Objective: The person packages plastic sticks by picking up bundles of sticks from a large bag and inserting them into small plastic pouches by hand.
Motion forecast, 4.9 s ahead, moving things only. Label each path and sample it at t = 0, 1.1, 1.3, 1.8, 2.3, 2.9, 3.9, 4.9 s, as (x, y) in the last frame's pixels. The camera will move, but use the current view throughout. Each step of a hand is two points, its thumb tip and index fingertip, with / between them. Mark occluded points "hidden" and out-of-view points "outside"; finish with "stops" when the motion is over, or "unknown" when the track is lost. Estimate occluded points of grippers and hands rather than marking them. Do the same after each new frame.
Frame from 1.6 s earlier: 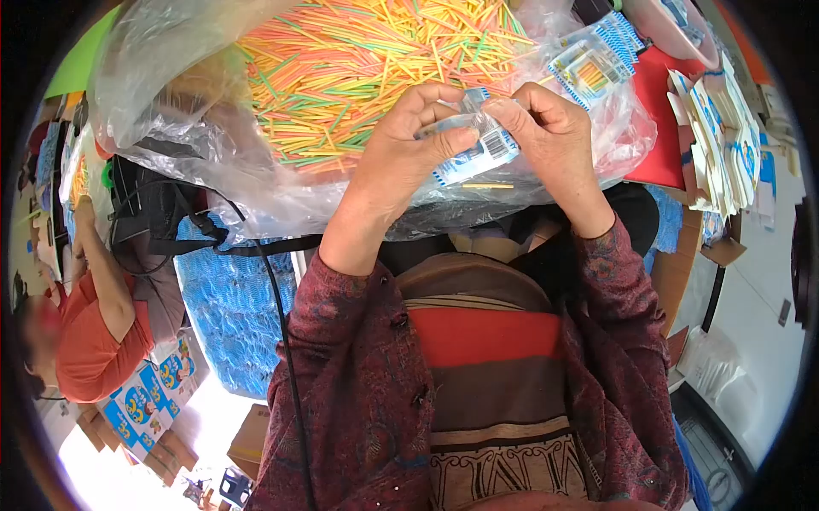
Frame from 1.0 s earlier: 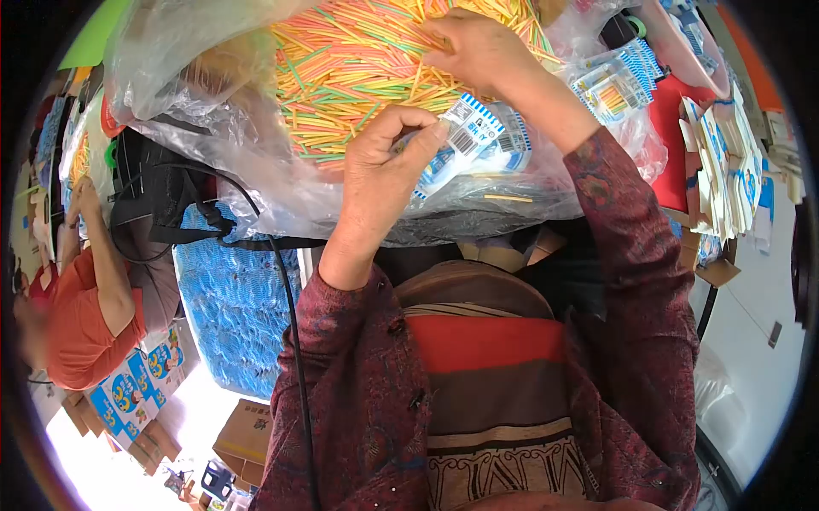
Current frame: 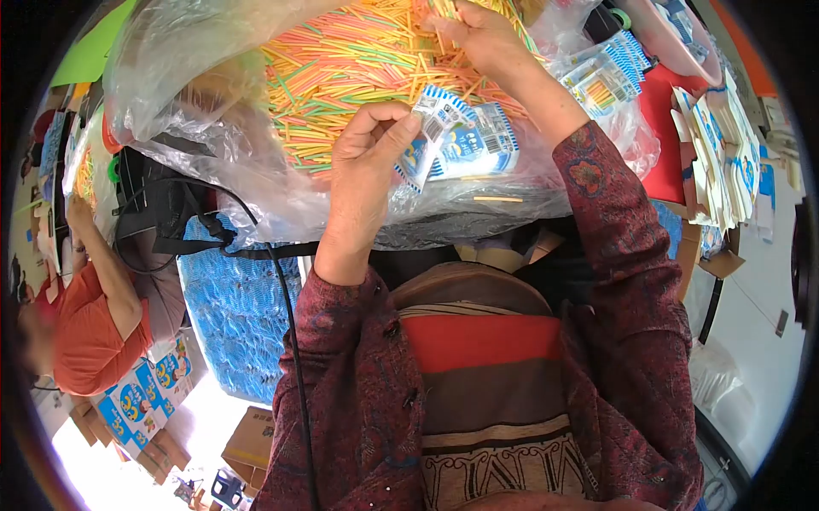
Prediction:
blue and white plastic pouch: (426, 135) (522, 112) (541, 137) (544, 143) (541, 139) (549, 133) (539, 130) (605, 93)
bundle of colorful plastic sticks: (443, 15) (554, 105) (598, 99) (632, 126) (612, 132) (587, 100) (533, 143) hidden
left hand: (415, 120)/(415, 118) (496, 102)/(494, 95) (507, 129)/(505, 120) (517, 135)/(511, 125) (516, 130)/(510, 119) (522, 118)/(522, 113) (533, 133)/(530, 119) (491, 122)/(493, 109)
right hand: (435, 19)/(438, 15) (542, 107)/(537, 102) (593, 83)/(585, 79) (665, 126)/(638, 98) (627, 132)/(615, 111) (574, 101)/(560, 80) (546, 133)/(542, 110) (564, 112)/(563, 106)

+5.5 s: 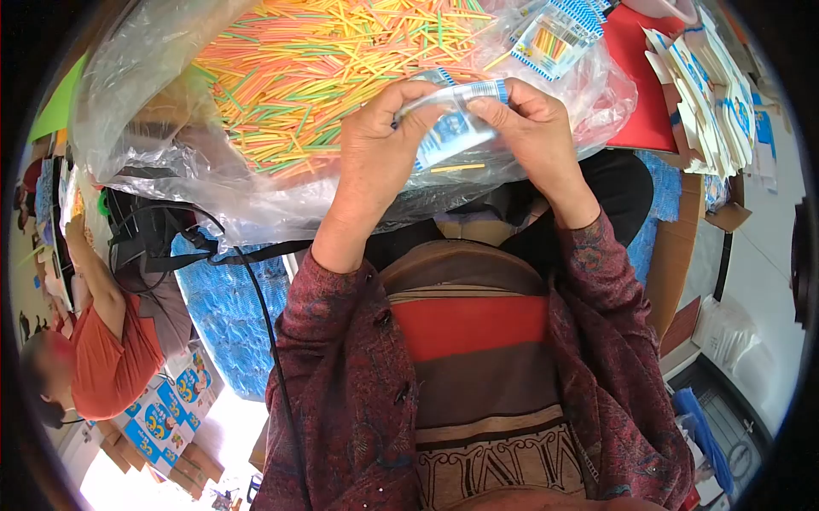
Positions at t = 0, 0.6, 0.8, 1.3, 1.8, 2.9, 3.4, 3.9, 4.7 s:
blue and white plastic pouch: (450, 106) (427, 103) (425, 100) (431, 108) (425, 94) (410, 33) (437, 50) (468, 71) (474, 76)
bundle of colorful plastic sticks: hidden hidden hidden (370, 40) (410, 9) (477, 20) (492, 37) (596, 27) (560, 44)
left hand: (445, 115)/(437, 96) (429, 123)/(423, 118) (427, 121)/(419, 119) (429, 120)/(421, 116) (422, 116)/(411, 115) (398, 22)/(415, 1) (412, 48)/(410, 40) (438, 68)/(442, 57) (446, 72)/(453, 64)
right hand: (471, 104)/(465, 99) (399, 63)/(375, 34) (384, 61)/(369, 44) (383, 63)/(381, 55) (395, 3)/(397, 11) outside/(446, 5) (477, 50)/(465, 46) (629, 7)/outside (565, 23)/(533, 19)

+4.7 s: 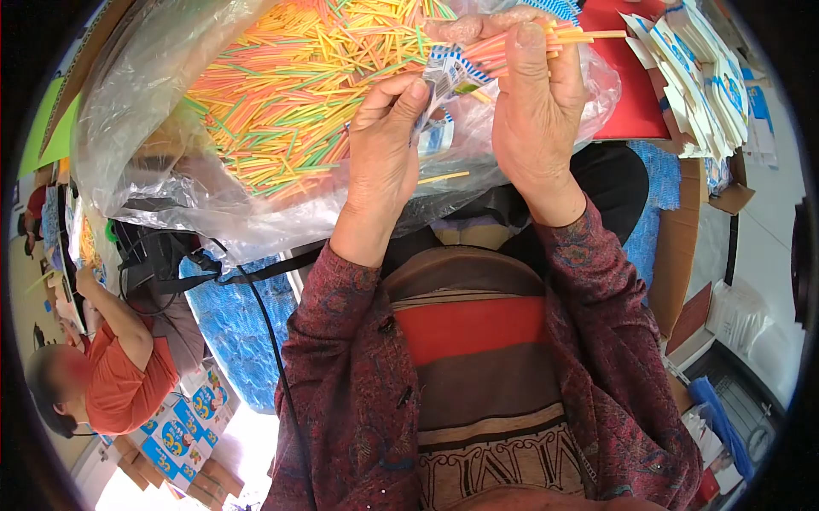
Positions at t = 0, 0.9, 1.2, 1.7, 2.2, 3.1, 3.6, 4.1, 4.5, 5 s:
blue and white plastic pouch: (443, 87) (456, 88) (449, 90) (439, 88) (436, 84) (429, 58) (480, 84) (524, 44) (507, 39) (507, 39)
bundle of colorful plastic sticks: (514, 45) (507, 47) (506, 47) (480, 43) (455, 29) (436, 75) hidden hidden hidden hidden
left hand: (416, 87)/(422, 78) (436, 92)/(435, 83) (431, 91)/(430, 87) (418, 82)/(417, 81) (419, 74)/(425, 72) (421, 64)/(427, 56) (439, 102)/(435, 90) (407, 118)/(394, 105) (400, 108)/(392, 105) (408, 119)/(395, 102)
right hand: (516, 22)/(486, 23) (530, 21)/(481, 20) (532, 21)/(485, 15) (464, 39)/(438, 37) (436, 25)/(413, 36) (440, 34)/(430, 6) (465, 86)/(458, 77) (536, 35)/(546, 26) (516, 41)/(523, 31) (425, 107)/(419, 96)

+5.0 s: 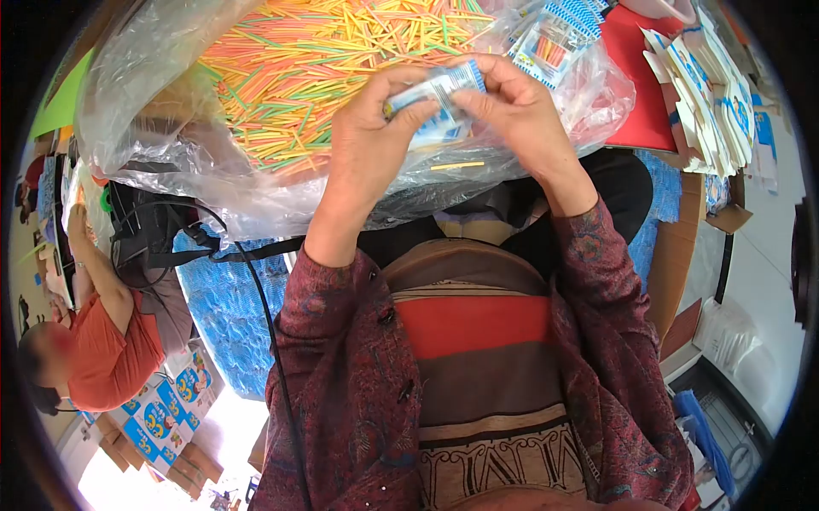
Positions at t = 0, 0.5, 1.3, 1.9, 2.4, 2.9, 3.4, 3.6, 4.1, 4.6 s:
blue and white plastic pouch: (435, 95) (426, 139) (440, 116) (441, 113) (440, 114) (442, 119) (440, 114) (439, 113) (437, 113) (414, 62)
bundle of colorful plastic sticks: hidden hidden hidden hidden hidden hidden (418, 20) (421, 15) (437, 31) (491, 25)
left hand: (435, 102)/(423, 84) (429, 129)/(420, 118) (426, 112)/(420, 103) (427, 111)/(420, 104) (427, 112)/(422, 102) (427, 110)/(421, 102) (427, 111)/(418, 108) (428, 110)/(418, 108) (423, 107)/(415, 104) (403, 51)/(414, 31)
right hand: (454, 91)/(448, 81) (439, 110)/(444, 110) (445, 63)/(444, 51) (426, 51)/(425, 39) (421, 46)/(427, 33) (411, 43)/(411, 34) (414, 22)/(410, 18) (414, 10)/(404, 8) (436, 21)/(433, 24) outside

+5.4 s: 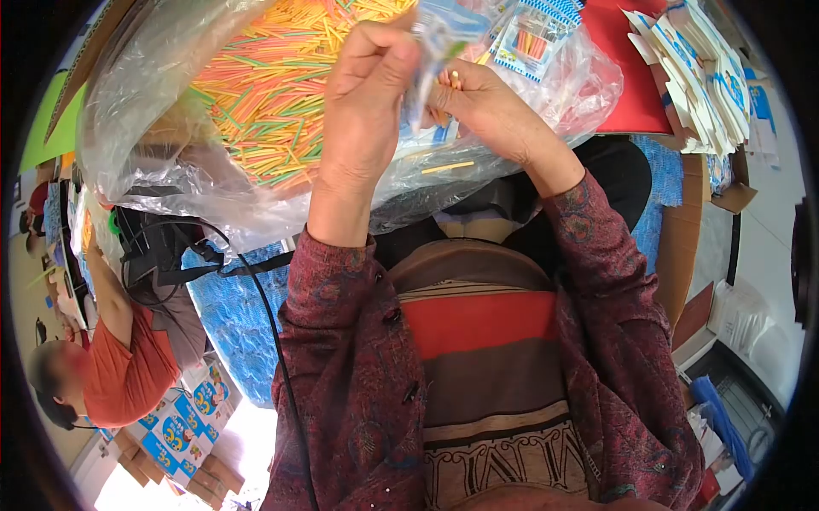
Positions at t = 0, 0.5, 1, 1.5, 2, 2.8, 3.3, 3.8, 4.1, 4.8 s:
blue and white plastic pouch: (435, 57) (396, 65) (398, 67) (433, 68) (465, 102) (455, 98) (461, 95) (466, 103) (454, 100) (474, 77)
bundle of colorful plastic sticks: (452, 80) (461, 37) (459, 37) (514, 49) (546, 60) (513, 56) (500, 59) (456, 113) (459, 104) (466, 82)
left hand: (394, 43)/(402, 44) (383, 55)/(410, 30) (383, 60)/(405, 29) (409, 62)/(410, 55) (442, 96)/(437, 88) (439, 90)/(431, 85) (436, 83)/(430, 83) (437, 89)/(437, 90) (431, 85)/(428, 84) (448, 78)/(438, 65)
right hand: (416, 85)/(411, 99) (444, 24)/(427, 22) (442, 20)/(427, 17) (529, 20)/(507, 15) (580, 31)/(539, 18) (503, 39)/(468, 36) (490, 38)/(451, 28) outside (460, 53)/(433, 35) (468, 36)/(455, 3)

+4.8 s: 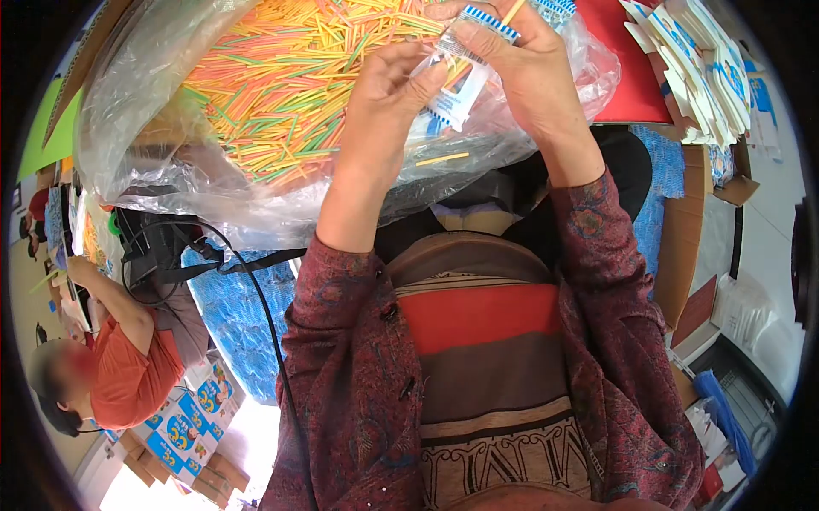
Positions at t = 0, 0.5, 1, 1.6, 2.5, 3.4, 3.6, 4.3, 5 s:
blue and white plastic pouch: (463, 66) (466, 79) (455, 64) (521, 37) (521, 27) stops
blue and white plastic pouch: hidden hidden hidden (421, 105) (423, 105) (430, 131) (421, 124) (410, 132) (389, 115)
bundle of colorful plastic sticks: (456, 72) (453, 89) (450, 83) hidden hidden hidden hidden hidden hidden
left hand: (437, 68)/(427, 56) (458, 87)/(450, 69) (440, 75)/(441, 68) (410, 96)/(404, 86) (408, 87)/(404, 74) (411, 112)/(401, 96) (419, 117)/(412, 109) (407, 127)/(397, 118) (381, 111)/(361, 104)
right hand: (454, 24)/outside (482, 7)/(441, 4) (462, 45)/(453, 24) (524, 26)/(525, 22) (451, 58)/(450, 54) (441, 113)/(430, 86) (433, 107)/(425, 94) (401, 96)/(411, 102) (361, 83)/(374, 83)

